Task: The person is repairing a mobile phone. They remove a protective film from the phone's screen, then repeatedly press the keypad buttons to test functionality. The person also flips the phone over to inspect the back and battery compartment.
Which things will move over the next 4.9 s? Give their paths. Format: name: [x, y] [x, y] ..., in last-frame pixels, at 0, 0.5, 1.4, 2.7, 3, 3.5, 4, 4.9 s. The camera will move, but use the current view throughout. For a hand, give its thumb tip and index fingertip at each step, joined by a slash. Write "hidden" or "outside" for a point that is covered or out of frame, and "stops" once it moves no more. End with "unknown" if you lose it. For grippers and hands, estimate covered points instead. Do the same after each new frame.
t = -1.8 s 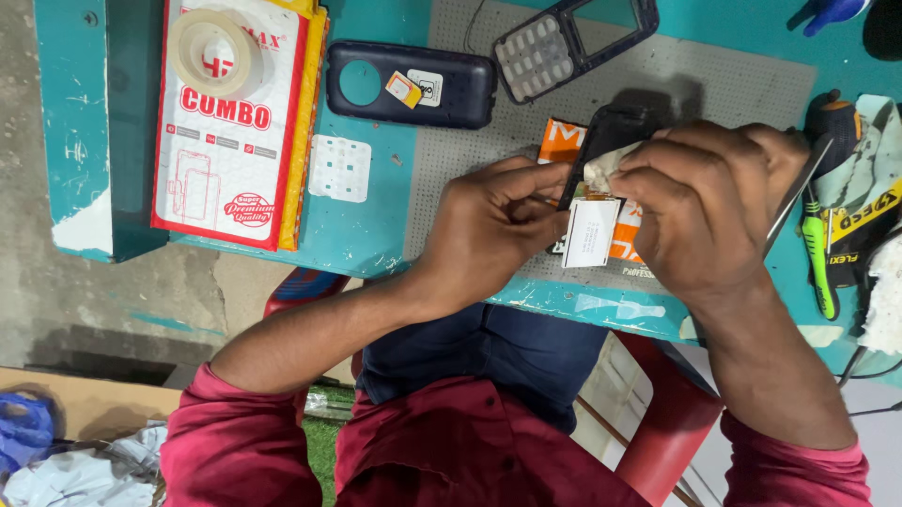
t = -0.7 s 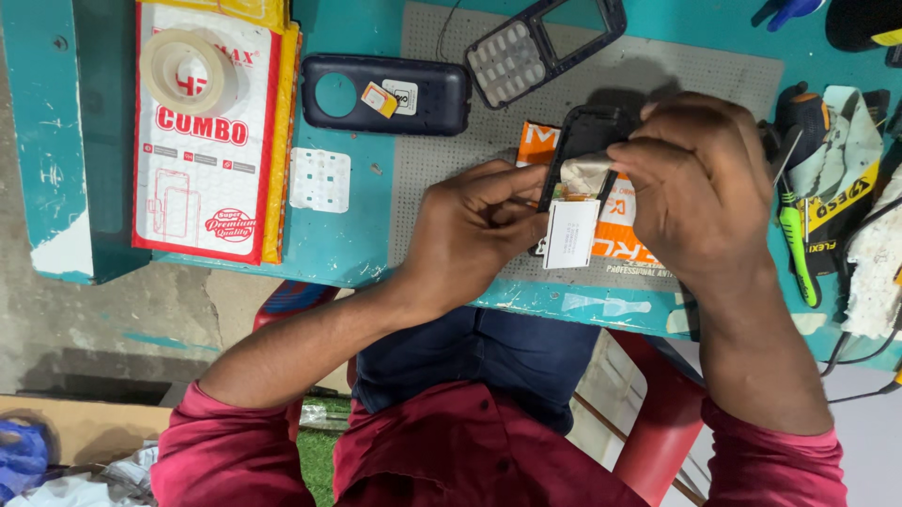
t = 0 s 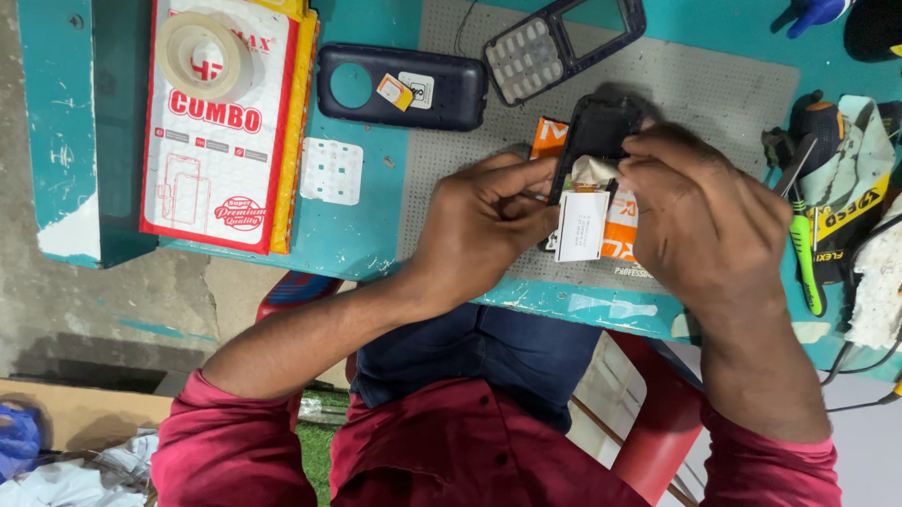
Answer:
crumpled beige protective film: [593, 172] [591, 175] [597, 180] [616, 159] [612, 160] [624, 158] [610, 159] [609, 160]
right hand: [636, 160]/[639, 171] [633, 168]/[628, 171] [638, 167]/[629, 178] [638, 149]/[669, 120] [662, 133]/[700, 79] [647, 122]/[676, 105] [656, 124]/[668, 131] [661, 123]/[681, 103]

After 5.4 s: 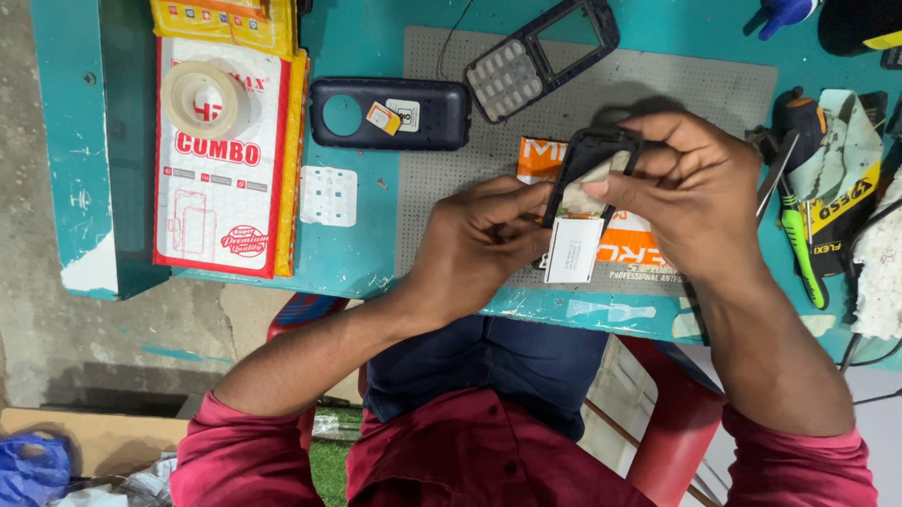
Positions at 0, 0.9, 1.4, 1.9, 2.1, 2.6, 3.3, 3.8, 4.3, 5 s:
black keypad phone with exposed circuit board: [585, 201] [592, 204] [587, 197] [583, 192] [586, 190] [585, 192] [574, 199] [567, 192] [565, 192] [592, 248]
crumpled beige protective film: [591, 186] [595, 190] [595, 171] [590, 168] [591, 165] [591, 166] [580, 159] hidden hidden hidden
left hand: [551, 237]/[560, 183] [556, 237]/[560, 189] [557, 232]/[567, 177] [550, 228]/[559, 175] [553, 231]/[563, 174] [551, 231]/[562, 170] [555, 214]/[563, 191] [545, 207]/[552, 181] [547, 211]/[550, 181] [572, 279]/[572, 236]
right hand: [599, 180]/[613, 130] [592, 161]/[601, 145] [573, 185]/[586, 134] [575, 182]/[583, 128] [576, 192]/[582, 131] [570, 192]/[584, 131] [592, 188]/[578, 146] [607, 187]/[591, 115] [598, 178]/[589, 129] [592, 314]/[593, 258]

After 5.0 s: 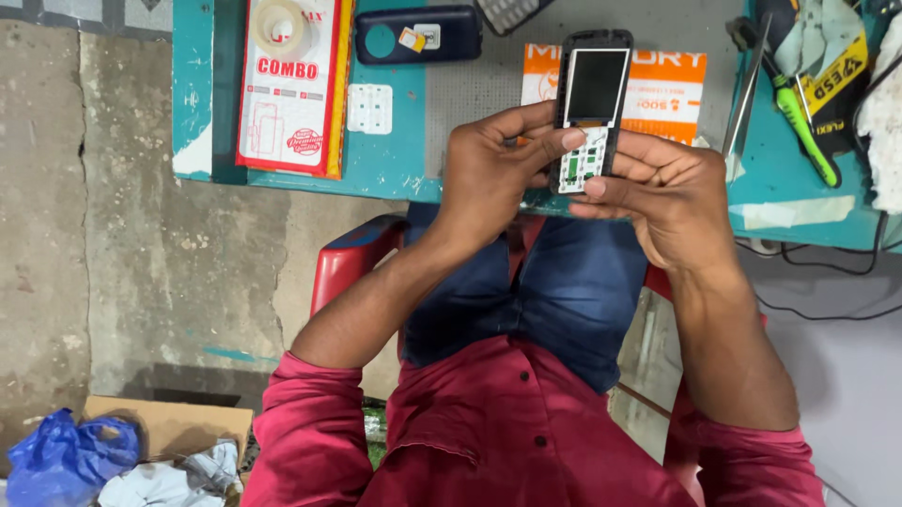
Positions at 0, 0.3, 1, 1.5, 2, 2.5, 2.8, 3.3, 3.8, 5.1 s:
black keypad phone with exposed circuit board: [589, 115] [586, 120] [572, 101] [530, 119] [559, 135] [568, 112] [591, 103] [600, 122] [601, 132] [598, 139]
left hand: [572, 138]/[572, 114] [568, 168]/[568, 128] [593, 159]/[568, 84] [505, 149]/[539, 108] [516, 162]/[567, 129] [562, 155]/[551, 97] [607, 163]/[590, 93] [569, 160]/[557, 108] [565, 169]/[563, 123] [567, 152]/[568, 132]
right hand: [596, 180]/[593, 133] [599, 179]/[595, 139] [584, 169]/[608, 127] [552, 219]/[587, 162] [545, 223]/[560, 176] [549, 205]/[575, 150] [593, 184]/[582, 115] [605, 162]/[593, 119] [607, 172]/[598, 128] [600, 167]/[594, 136]

